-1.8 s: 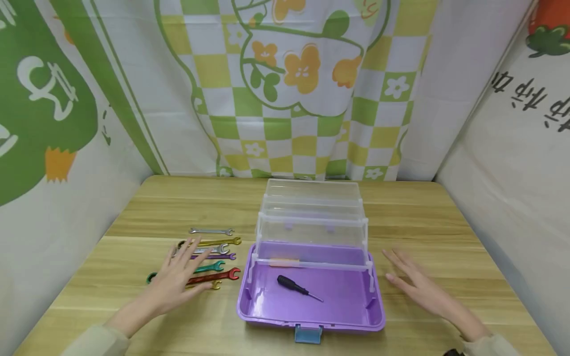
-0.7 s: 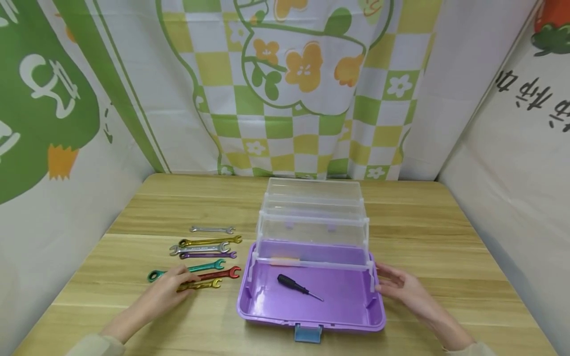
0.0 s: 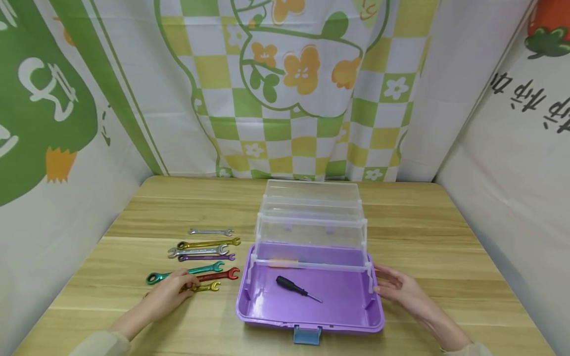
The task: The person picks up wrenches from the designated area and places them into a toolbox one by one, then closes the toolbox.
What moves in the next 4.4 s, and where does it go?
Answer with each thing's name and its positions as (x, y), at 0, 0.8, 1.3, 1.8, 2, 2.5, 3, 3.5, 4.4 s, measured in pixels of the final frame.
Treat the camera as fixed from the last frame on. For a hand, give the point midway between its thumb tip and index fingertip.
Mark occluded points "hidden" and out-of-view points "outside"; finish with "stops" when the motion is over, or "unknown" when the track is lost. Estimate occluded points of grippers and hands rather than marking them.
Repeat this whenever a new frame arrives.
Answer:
gold ratchet wrench: (199, 288) (198, 289) (209, 268) (226, 250) (237, 246) (252, 240) (279, 237) (299, 241) (305, 252)
left hand: (192, 286) (193, 287) (200, 271) (221, 252) (231, 247) (257, 236) (284, 234) (303, 239) (309, 250)

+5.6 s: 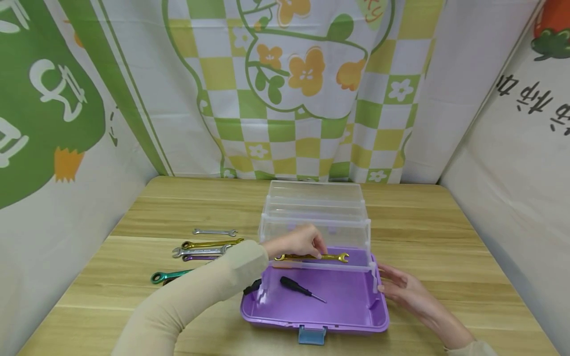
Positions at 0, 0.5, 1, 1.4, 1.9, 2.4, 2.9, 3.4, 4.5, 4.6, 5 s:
red ratchet wrench: (231, 275) (231, 275) (231, 275) (231, 275) (231, 275) (231, 275) (231, 275) (231, 275) (216, 275) stops
left hand: (315, 255) (316, 254) (309, 251) (298, 247) (275, 247) (248, 251) (231, 262) (220, 269) (206, 274) stops

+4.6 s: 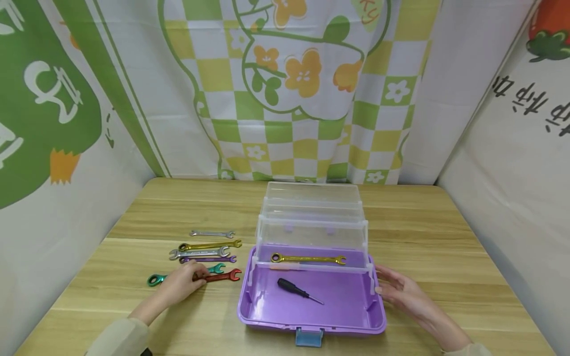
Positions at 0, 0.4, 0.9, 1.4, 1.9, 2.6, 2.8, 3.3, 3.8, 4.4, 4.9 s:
red ratchet wrench: (210, 278) (209, 279) (209, 279) (207, 281) (206, 281) (202, 272) (202, 268) (212, 257) (231, 248) (257, 236) (278, 230)
left hand: (202, 277) (202, 277) (202, 278) (201, 282) (201, 283) (194, 274) (196, 269) (206, 259) (225, 252) (249, 240) (271, 234)

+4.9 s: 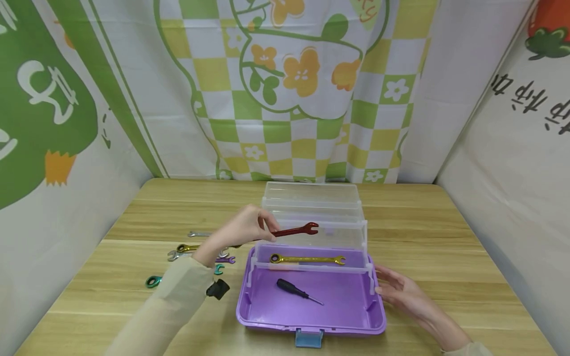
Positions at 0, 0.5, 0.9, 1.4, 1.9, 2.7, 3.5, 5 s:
red ratchet wrench: (277, 233) (298, 235) (311, 239) (320, 242) (324, 246) (325, 251) (322, 252) (320, 253)
left hand: (270, 235) (290, 237) (303, 241) (311, 243) (316, 246) (318, 250) (317, 251) (297, 243)

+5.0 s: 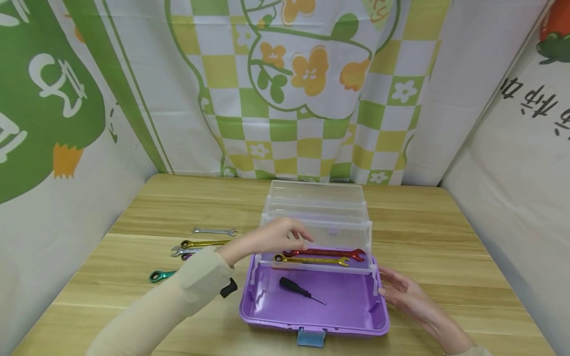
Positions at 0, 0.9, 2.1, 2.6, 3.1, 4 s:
teal green ratchet wrench: (167, 275) (167, 275) (167, 275) (167, 275) (201, 270) (200, 269)
left hand: (302, 242) (254, 239) (209, 258) (201, 262) (199, 268) (198, 268)

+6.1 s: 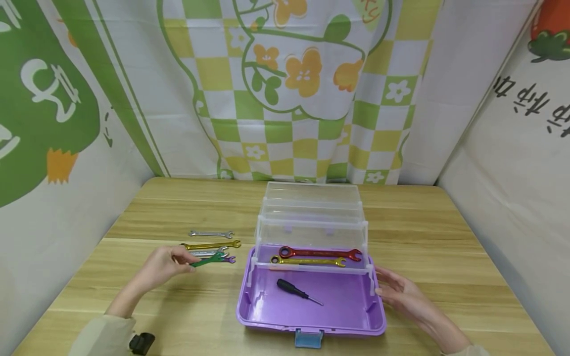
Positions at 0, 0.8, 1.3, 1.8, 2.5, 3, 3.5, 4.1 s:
teal green ratchet wrench: (198, 264) (220, 251) (247, 238) (280, 229) (307, 234) (310, 239) (313, 242) (315, 245)
left hand: (192, 263) (215, 253) (243, 240) (275, 232) (301, 234) (304, 240) (306, 242) (309, 242)

